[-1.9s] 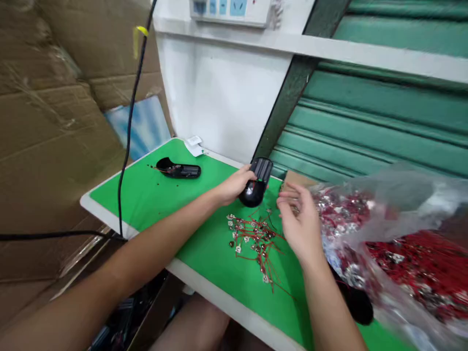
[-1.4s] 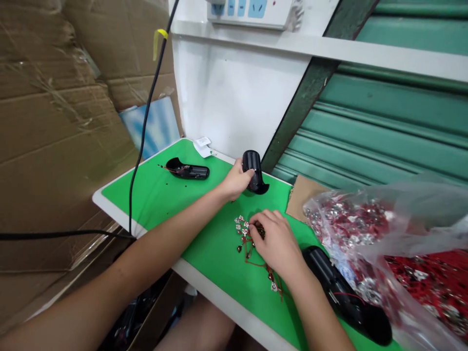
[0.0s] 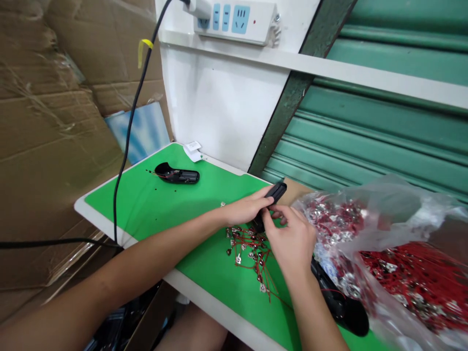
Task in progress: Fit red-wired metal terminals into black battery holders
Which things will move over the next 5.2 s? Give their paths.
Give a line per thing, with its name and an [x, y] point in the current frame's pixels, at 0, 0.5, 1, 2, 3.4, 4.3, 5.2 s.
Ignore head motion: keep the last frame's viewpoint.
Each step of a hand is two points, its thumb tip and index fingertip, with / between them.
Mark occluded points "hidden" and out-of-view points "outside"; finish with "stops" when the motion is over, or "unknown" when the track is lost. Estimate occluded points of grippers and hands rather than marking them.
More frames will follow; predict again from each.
left hand: [275, 199]/[285, 191] [276, 199]/[281, 186] [276, 203]/[282, 188] [272, 195]/[284, 195] [269, 195]/[279, 189] [274, 197]/[280, 194] [266, 186]/[275, 185]
right hand: [266, 207]/[268, 212] [270, 208]/[271, 215] [273, 210]/[273, 219] [271, 210]/[269, 210] [269, 207]/[270, 207] [269, 209]/[268, 217] [280, 204]/[282, 196]

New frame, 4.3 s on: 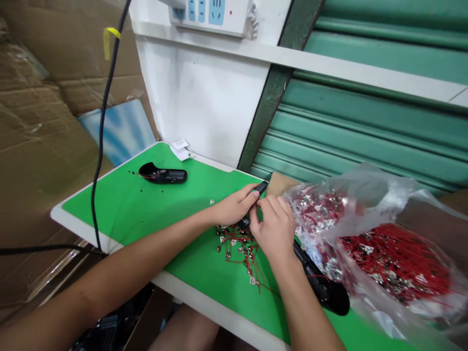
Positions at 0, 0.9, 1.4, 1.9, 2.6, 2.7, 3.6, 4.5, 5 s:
black battery holder: [254, 200] [251, 197] [253, 198] [255, 201] [265, 189] [259, 193] [240, 215] [238, 226] [232, 199]
red wire with metal terminal: hidden [261, 198] [258, 200] hidden hidden hidden hidden hidden [252, 206]
left hand: [260, 192]/[267, 188] [252, 182]/[262, 180] [253, 181]/[265, 180] [260, 180]/[256, 179] [260, 184]/[257, 175] [260, 179]/[257, 174] unknown
right hand: [256, 204]/[255, 212] [266, 198]/[268, 191] [266, 198]/[263, 198] [270, 197]/[276, 190] [261, 201]/[263, 201] [257, 203]/[260, 202] [247, 211]/[248, 215] [247, 213]/[251, 229] [252, 207]/[252, 215]

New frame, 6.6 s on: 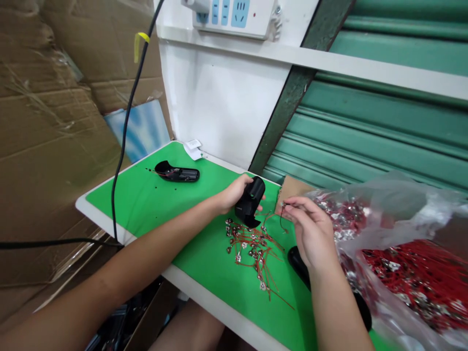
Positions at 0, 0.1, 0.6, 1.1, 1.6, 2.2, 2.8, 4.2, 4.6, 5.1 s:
black battery holder: [250, 201] [251, 203] [253, 208] [263, 207] [263, 207] [264, 206] [265, 206] [266, 202] [265, 203] [263, 208]
red wire with metal terminal: [282, 214] [276, 217] [266, 214] [261, 212] [261, 211] [260, 210] [259, 210] [267, 212] [269, 211] [265, 215]
left hand: [250, 181]/[267, 192] [254, 183]/[269, 198] [258, 190]/[267, 199] [267, 193]/[273, 188] [266, 192]/[275, 189] [266, 190]/[276, 186] [267, 191]/[278, 186] [262, 205]/[271, 183] [263, 207]/[271, 182] [265, 213]/[275, 189]
right hand: [283, 206]/[285, 202] [286, 206]/[288, 201] [268, 209]/[270, 202] [262, 207]/[271, 201] [262, 207]/[281, 201] [261, 207]/[282, 200] [260, 208]/[282, 201] [278, 201]/[280, 202] [276, 203]/[280, 202] [271, 209]/[277, 191]

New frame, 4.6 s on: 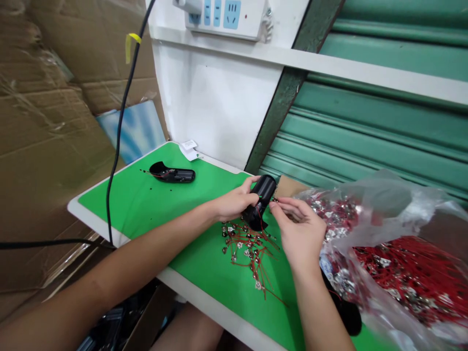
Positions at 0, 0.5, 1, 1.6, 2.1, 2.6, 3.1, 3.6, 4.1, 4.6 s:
red wire with metal terminal: [263, 210] [259, 214] [259, 215] hidden hidden [260, 221] [260, 222] [259, 221] [257, 219] [256, 217]
left hand: [258, 206]/[266, 181] [259, 212]/[269, 188] [262, 212]/[270, 189] [262, 212]/[268, 188] [264, 211]/[267, 185] [265, 210]/[277, 185] [267, 212]/[280, 189] [266, 210]/[279, 187] [267, 209]/[279, 187] [262, 204]/[276, 187]
right hand: [271, 202]/[275, 200] [266, 207]/[271, 190] [266, 207]/[276, 189] [267, 208]/[270, 194] [266, 208]/[270, 195] [268, 205]/[282, 181] [265, 209]/[279, 182] [264, 208]/[278, 185] [262, 208]/[279, 185] [263, 207]/[279, 180]

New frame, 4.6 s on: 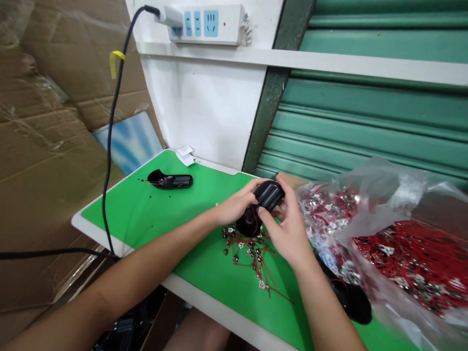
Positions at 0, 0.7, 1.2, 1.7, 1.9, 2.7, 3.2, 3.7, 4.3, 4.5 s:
black battery holder: [260, 207] [250, 195] [244, 187] [240, 187] [239, 187] [246, 194] [247, 202] [248, 201] [250, 205] [250, 206]
red wire with metal terminal: [254, 216] [251, 206] [246, 194] [244, 193] [242, 192] [248, 201] [247, 212] [249, 213] [252, 215] [253, 215]
red wire with metal terminal: hidden hidden hidden hidden [260, 212] [274, 199] [269, 199] [265, 197] [256, 202] [255, 203]
left hand: [259, 203]/[272, 185] [250, 189]/[263, 175] [245, 181]/[249, 172] [240, 182]/[247, 180] [239, 180]/[247, 178] [248, 192]/[251, 184] [259, 192]/[261, 196] [271, 194]/[264, 195] [253, 180]/[262, 198] [254, 180]/[262, 199]
right hand: [260, 206]/[274, 178] [275, 199]/[275, 186] [259, 221]/[255, 221] [264, 215]/[260, 217] [265, 213]/[261, 213] [281, 201]/[282, 194] [276, 199]/[282, 189] [269, 197]/[275, 192] [264, 202]/[262, 203] [263, 202]/[261, 204]

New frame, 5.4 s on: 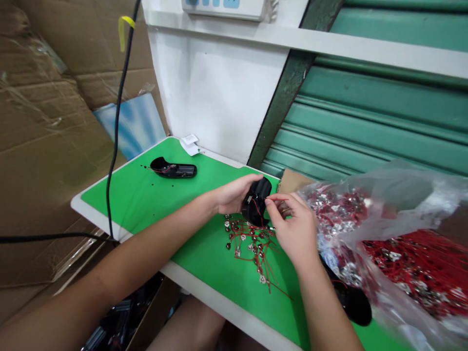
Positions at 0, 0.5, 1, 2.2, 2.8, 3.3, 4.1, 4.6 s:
black battery holder: [256, 202] [258, 197] [263, 198] [268, 198] [263, 193] [251, 182] [191, 272] [138, 349]
red wire with metal terminal: [258, 212] [259, 209] [262, 214] hidden [265, 208] [253, 191] hidden hidden
red wire with metal terminal: [261, 200] [268, 199] [269, 202] hidden [271, 195] [258, 184] hidden hidden
left hand: [261, 178]/[267, 196] [264, 196]/[266, 185] [270, 201]/[276, 182] [275, 198]/[279, 182] [269, 190]/[270, 177] [260, 176]/[262, 172] unknown
right hand: [269, 199]/[266, 201] [274, 199]/[271, 191] [269, 199]/[275, 181] [273, 200]/[275, 185] [281, 193]/[281, 181] [300, 188]/[298, 184] [311, 185]/[304, 182] [273, 193]/[263, 198]

